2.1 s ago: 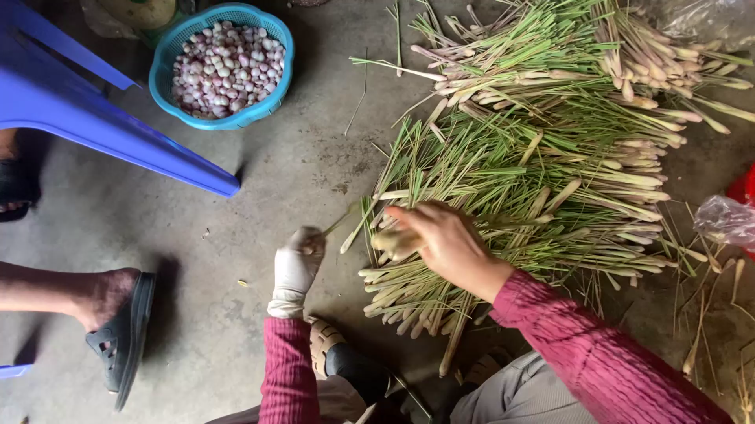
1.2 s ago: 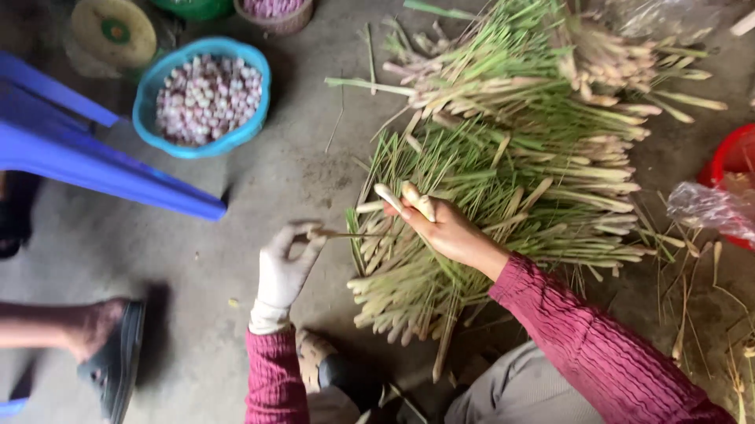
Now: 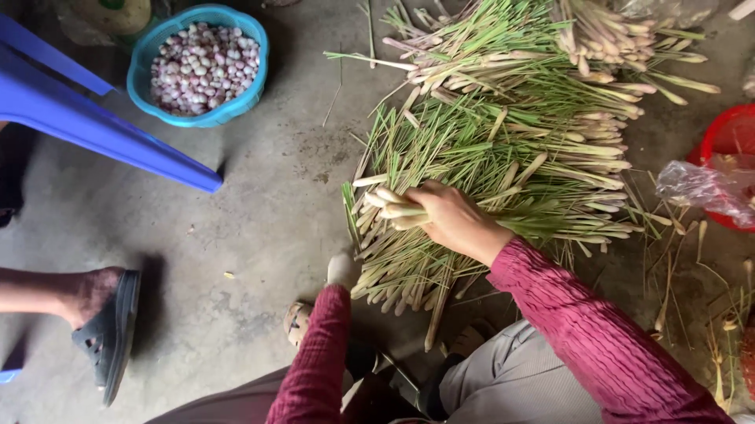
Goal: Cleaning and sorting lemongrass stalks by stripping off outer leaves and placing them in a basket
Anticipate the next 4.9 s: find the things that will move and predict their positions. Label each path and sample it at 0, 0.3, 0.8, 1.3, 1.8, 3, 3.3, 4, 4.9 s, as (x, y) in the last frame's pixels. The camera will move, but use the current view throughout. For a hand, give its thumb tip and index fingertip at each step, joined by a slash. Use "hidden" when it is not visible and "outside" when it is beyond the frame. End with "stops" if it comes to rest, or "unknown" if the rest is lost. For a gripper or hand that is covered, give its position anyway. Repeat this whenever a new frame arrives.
bunch of lemongrass stalks: (401, 211) (404, 227) (395, 239) (402, 204) (390, 231) (383, 235) (400, 203) (429, 185) (475, 158)
small bunch of thin lemongrass stalks: hidden hidden hidden hidden hidden hidden hidden (274, 210) (216, 259)
left hand: (364, 261)/(356, 249) (359, 268)/(358, 260) (364, 247)/(359, 233) (361, 282)/(366, 262) (362, 264)/(362, 265) (373, 255)/(368, 249) (347, 265)/(341, 242) (271, 256)/(274, 260) (280, 256)/(265, 249)
right hand: (420, 213)/(407, 204) (424, 224)/(414, 218) (404, 233)/(394, 231) (416, 211)/(410, 198) (412, 231)/(404, 223) (390, 264)/(393, 250) (403, 225)/(404, 212) (427, 213)/(431, 194) (464, 187)/(470, 171)

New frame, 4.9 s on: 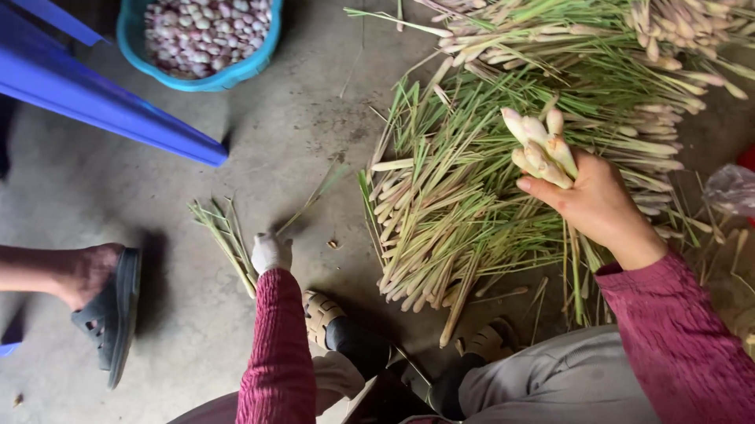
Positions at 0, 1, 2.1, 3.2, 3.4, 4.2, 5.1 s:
bunch of lemongrass stalks: (545, 153) (437, 233) (434, 230) (493, 179) (492, 182) (459, 203) (434, 215)
thin lemongrass stalk: (297, 214) (293, 301) stops
dry lemongrass piece: hidden hidden hidden (381, 179) (357, 172) stops
thin lemongrass stalk: hidden hidden hidden hidden (386, 225) (273, 252) (273, 252)
left hand: (290, 242)/(273, 234) (376, 258)/(382, 249) (420, 272)/(410, 245) (344, 201)/(304, 170) (363, 250)/(358, 239) (374, 271)/(366, 269) (425, 263)/(429, 263)
right hand: (529, 188)/(534, 167) (454, 241)/(453, 236) (438, 261)/(439, 248) (503, 210)/(502, 186) (496, 209)/(490, 181) (468, 220)/(465, 213) (426, 252)/(426, 223)

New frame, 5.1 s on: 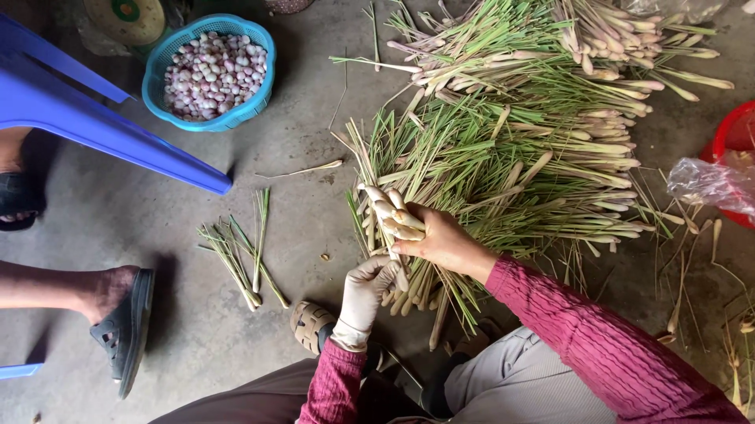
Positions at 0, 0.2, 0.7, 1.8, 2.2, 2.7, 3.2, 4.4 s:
bunch of lemongrass stalks: (399, 218) (397, 215) (454, 165) (390, 229) (425, 195) (449, 186) (435, 183) (391, 230)
left hand: (399, 263)/(403, 264) (399, 260)/(406, 267) (342, 243)/(346, 248) (360, 251)/(358, 255) (346, 287)/(336, 284) (346, 274)/(342, 271) (405, 285)/(398, 279) (376, 239)/(365, 231)
right hand: (393, 248)/(393, 225) (393, 247)/(395, 223) (429, 187)/(435, 173) (393, 249)/(389, 233) (416, 217)/(415, 209) (438, 208)/(437, 200) (421, 201)/(422, 194) (381, 266)/(380, 241)

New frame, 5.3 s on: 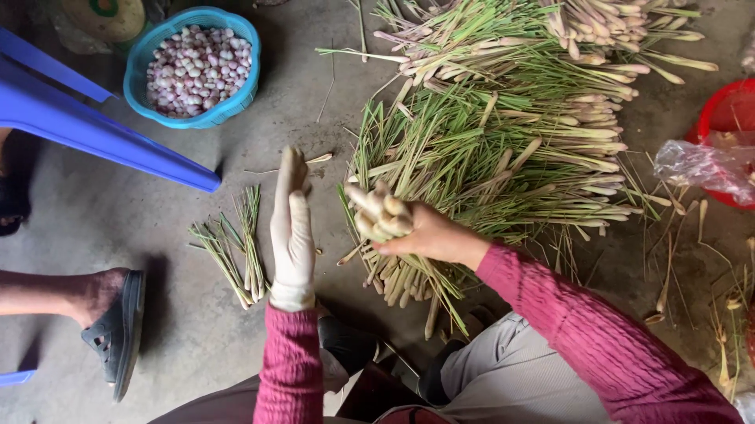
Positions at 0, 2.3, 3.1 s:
bunch of lemongrass stalks: (385, 216) hidden outside
left hand: (324, 197)/(323, 162) (670, 265)/(717, 275) (671, 263)/(711, 268)

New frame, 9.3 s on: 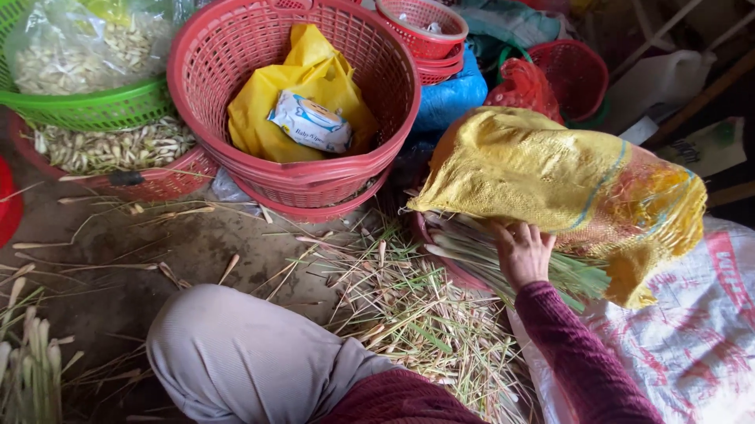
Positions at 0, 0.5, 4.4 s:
empty pink plastic basket: (301, 188) (301, 188) (255, 57)
left hand: (35, 331)/(49, 307) outside (157, 102)/(145, 98)

